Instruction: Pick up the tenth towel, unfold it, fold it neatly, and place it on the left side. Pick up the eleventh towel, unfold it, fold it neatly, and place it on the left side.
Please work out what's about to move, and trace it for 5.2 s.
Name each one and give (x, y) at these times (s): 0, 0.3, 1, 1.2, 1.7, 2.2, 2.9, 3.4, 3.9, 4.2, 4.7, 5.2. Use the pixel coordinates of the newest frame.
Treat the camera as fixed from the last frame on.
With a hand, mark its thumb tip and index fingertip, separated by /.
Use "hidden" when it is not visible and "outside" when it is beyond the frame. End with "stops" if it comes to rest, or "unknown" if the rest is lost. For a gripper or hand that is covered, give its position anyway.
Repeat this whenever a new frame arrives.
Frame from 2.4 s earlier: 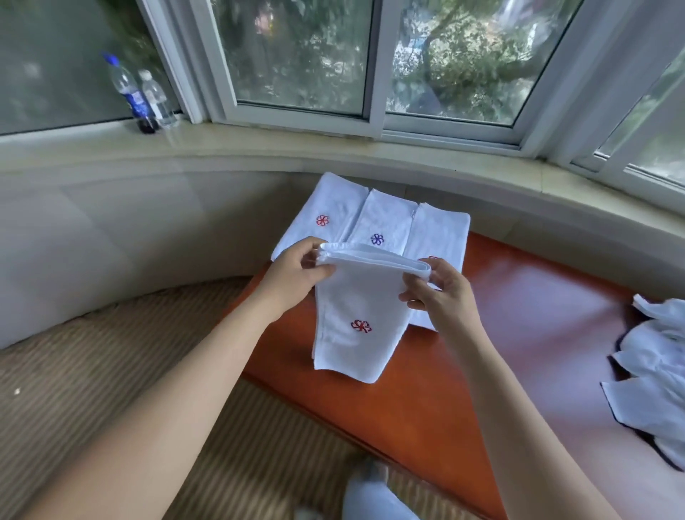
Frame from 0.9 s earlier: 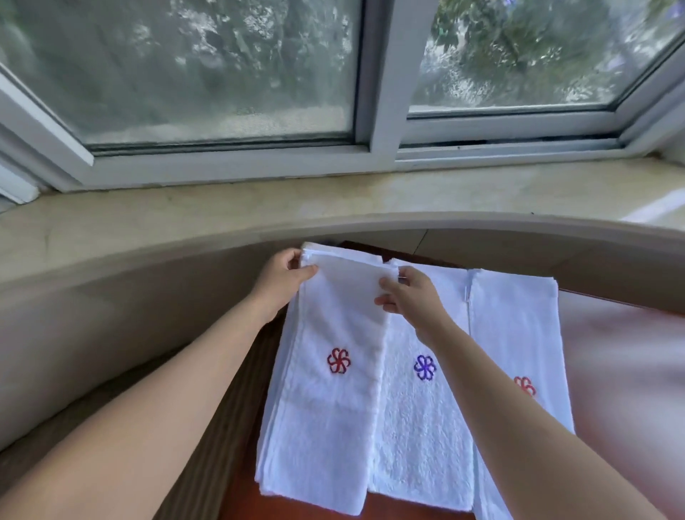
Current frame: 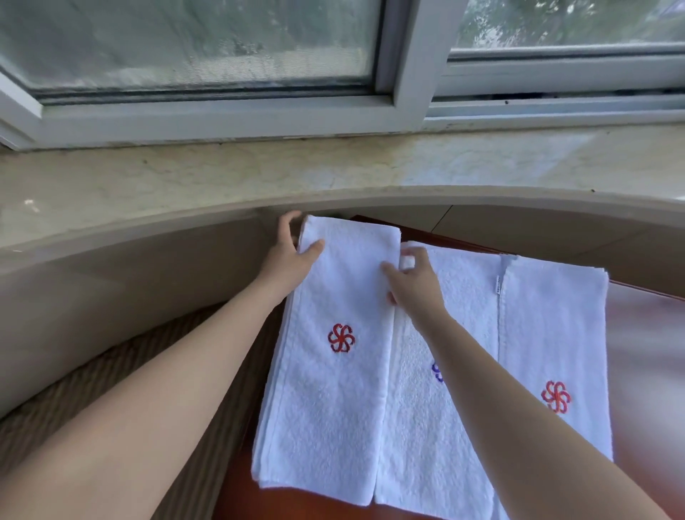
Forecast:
left hand: (320, 239)/(302, 215) (308, 258)/(315, 256) (307, 444)/(315, 393) (304, 467)/(318, 424) outside outside outside outside outside outside outside outside
right hand: (387, 265)/(397, 257) (387, 286)/(397, 272) (328, 453)/(338, 410) (339, 507)/(340, 456) outside outside outside outside outside unknown

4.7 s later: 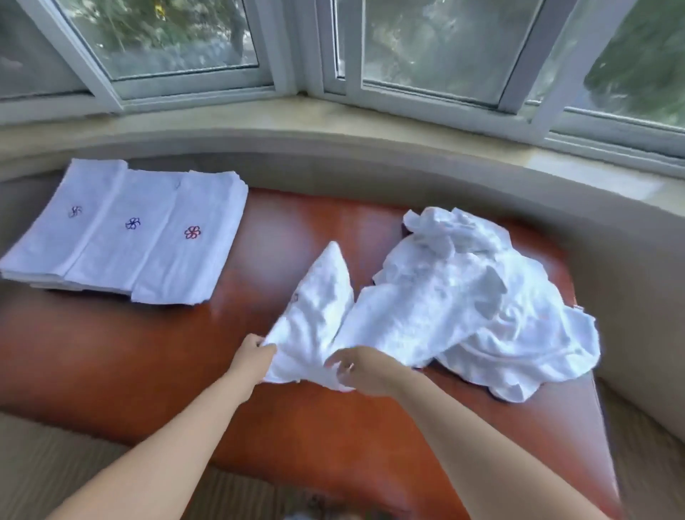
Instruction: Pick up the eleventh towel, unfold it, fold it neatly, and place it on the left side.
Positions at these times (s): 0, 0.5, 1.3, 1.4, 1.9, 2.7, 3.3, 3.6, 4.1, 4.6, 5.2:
white towel with purple flower: (353, 327) (301, 377) (288, 339) (289, 339) (295, 331) (285, 294) (275, 279) (283, 294) (250, 192) (286, 339) (286, 369)
left hand: (271, 349)/(268, 351) (239, 392)/(215, 394) (221, 315)/(231, 321) (251, 314)/(258, 321) (233, 295)/(249, 292) (209, 288)/(214, 288) (193, 256)/(218, 258) (195, 274)/(194, 271) (117, 164)/(118, 159) (209, 393)/(205, 383) (226, 333)/(217, 336)
right hand: (342, 372)/(327, 365) (324, 372)/(324, 358) (310, 303)/(316, 312) (311, 316)/(315, 323) (314, 286)/(303, 290) (332, 236)/(327, 247) (364, 227)/(355, 226) (375, 238)/(375, 238) (362, 133)/(353, 122) (365, 379)/(366, 379) (350, 326)/(362, 329)

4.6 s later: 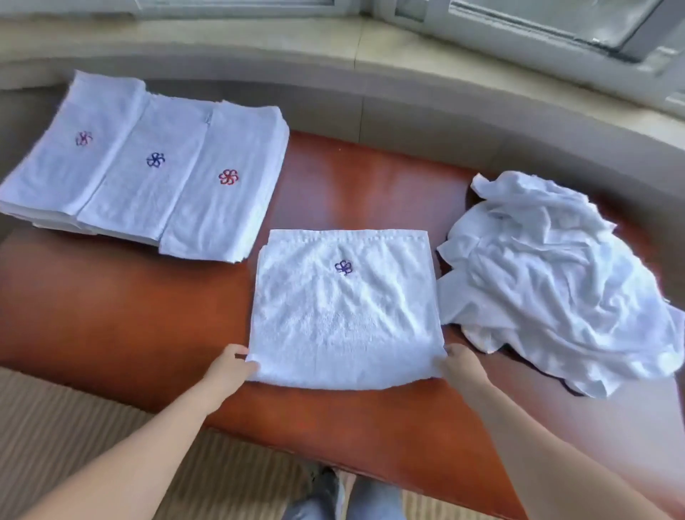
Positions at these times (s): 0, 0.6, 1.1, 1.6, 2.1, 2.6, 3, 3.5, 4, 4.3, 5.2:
white towel with purple flower: (346, 311) (341, 343) (348, 327) (349, 321) (349, 325) (350, 192) (348, 248) (335, 311) (333, 321) (334, 313) (333, 313)
left hand: (257, 364)/(250, 353) (273, 298)/(261, 300) (275, 253)/(280, 251) (277, 244)/(278, 240) (278, 262)/(282, 260) (245, 146)/(238, 141) (241, 305)/(251, 297) (237, 378)/(242, 376) (247, 293)/(246, 291) (252, 278)/(246, 278) (321, 314)/(321, 291)
right hand: (438, 363)/(437, 362) (415, 301)/(425, 306) (433, 265)/(436, 278) (434, 262)/(435, 259) (424, 273)/(420, 265) (459, 173)/(468, 165) (434, 321)/(431, 313) (433, 390)/(418, 381) (418, 300)/(414, 292) (415, 289)/(417, 284) (337, 313)/(338, 289)

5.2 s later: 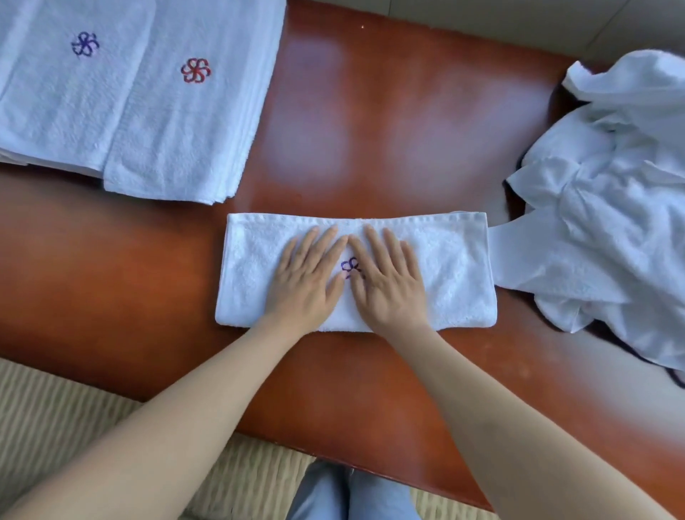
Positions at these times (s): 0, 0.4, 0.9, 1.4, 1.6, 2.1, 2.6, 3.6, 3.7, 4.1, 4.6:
white towel with purple flower: (354, 272) (354, 272) (354, 272) (397, 292) (408, 290) (366, 234) (86, 222) outside outside (51, 37) (133, 92)
left hand: (337, 274)/(337, 241) (287, 275)/(282, 239) (273, 293)/(260, 261) (453, 235)/(471, 202) (452, 228)/(452, 229) (411, 129)/(426, 105) outside outside outside outside outside
right hand: (360, 273)/(362, 239) (446, 275)/(459, 240) (467, 293)/(484, 271) (469, 305)/(470, 311) (477, 311)/(474, 313) (517, 202)/(519, 191) outside outside outside outside outside

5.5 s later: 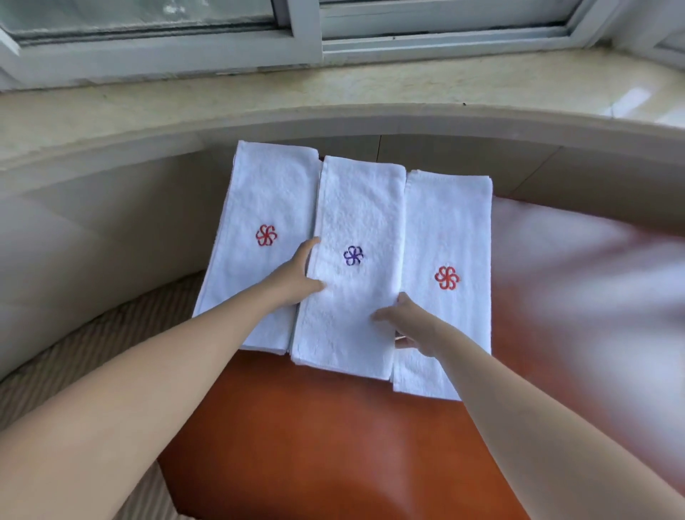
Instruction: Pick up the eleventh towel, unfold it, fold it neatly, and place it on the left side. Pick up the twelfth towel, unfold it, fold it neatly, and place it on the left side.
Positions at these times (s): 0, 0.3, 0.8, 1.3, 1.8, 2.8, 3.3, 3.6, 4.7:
white towel with purple flower: (353, 261) (350, 258) (343, 240) stops
left hand: (326, 283)/(317, 237) (312, 316)/(310, 292) (329, 422)/(336, 376) (390, 502)/(372, 420) outside outside outside outside outside
right hand: (373, 315)/(383, 307) (375, 348)/(386, 330) (379, 417)/(366, 375) (414, 495)/(434, 417) outside outside outside outside outside

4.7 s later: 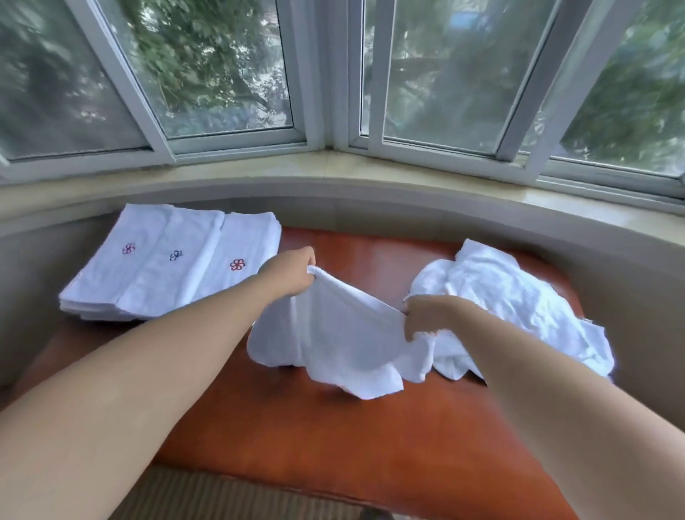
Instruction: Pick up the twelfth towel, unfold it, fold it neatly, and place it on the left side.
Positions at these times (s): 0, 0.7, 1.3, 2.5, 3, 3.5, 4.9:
white towel with blue flower: (342, 338) (383, 256) (363, 342) (333, 341) (336, 324) (334, 230) (331, 347)
left hand: (307, 272)/(308, 271) (316, 224)/(329, 233) (295, 369)/(296, 365) (260, 351)/(262, 357) (259, 306)/(261, 312) (248, 202)/(250, 209) (274, 398)/(271, 404)
right hand: (410, 340)/(412, 331) (449, 224)/(452, 233) (374, 395)/(363, 400) (333, 285)/(338, 291) (375, 276)/(372, 279) (401, 181)/(400, 182) (398, 358)/(405, 361)

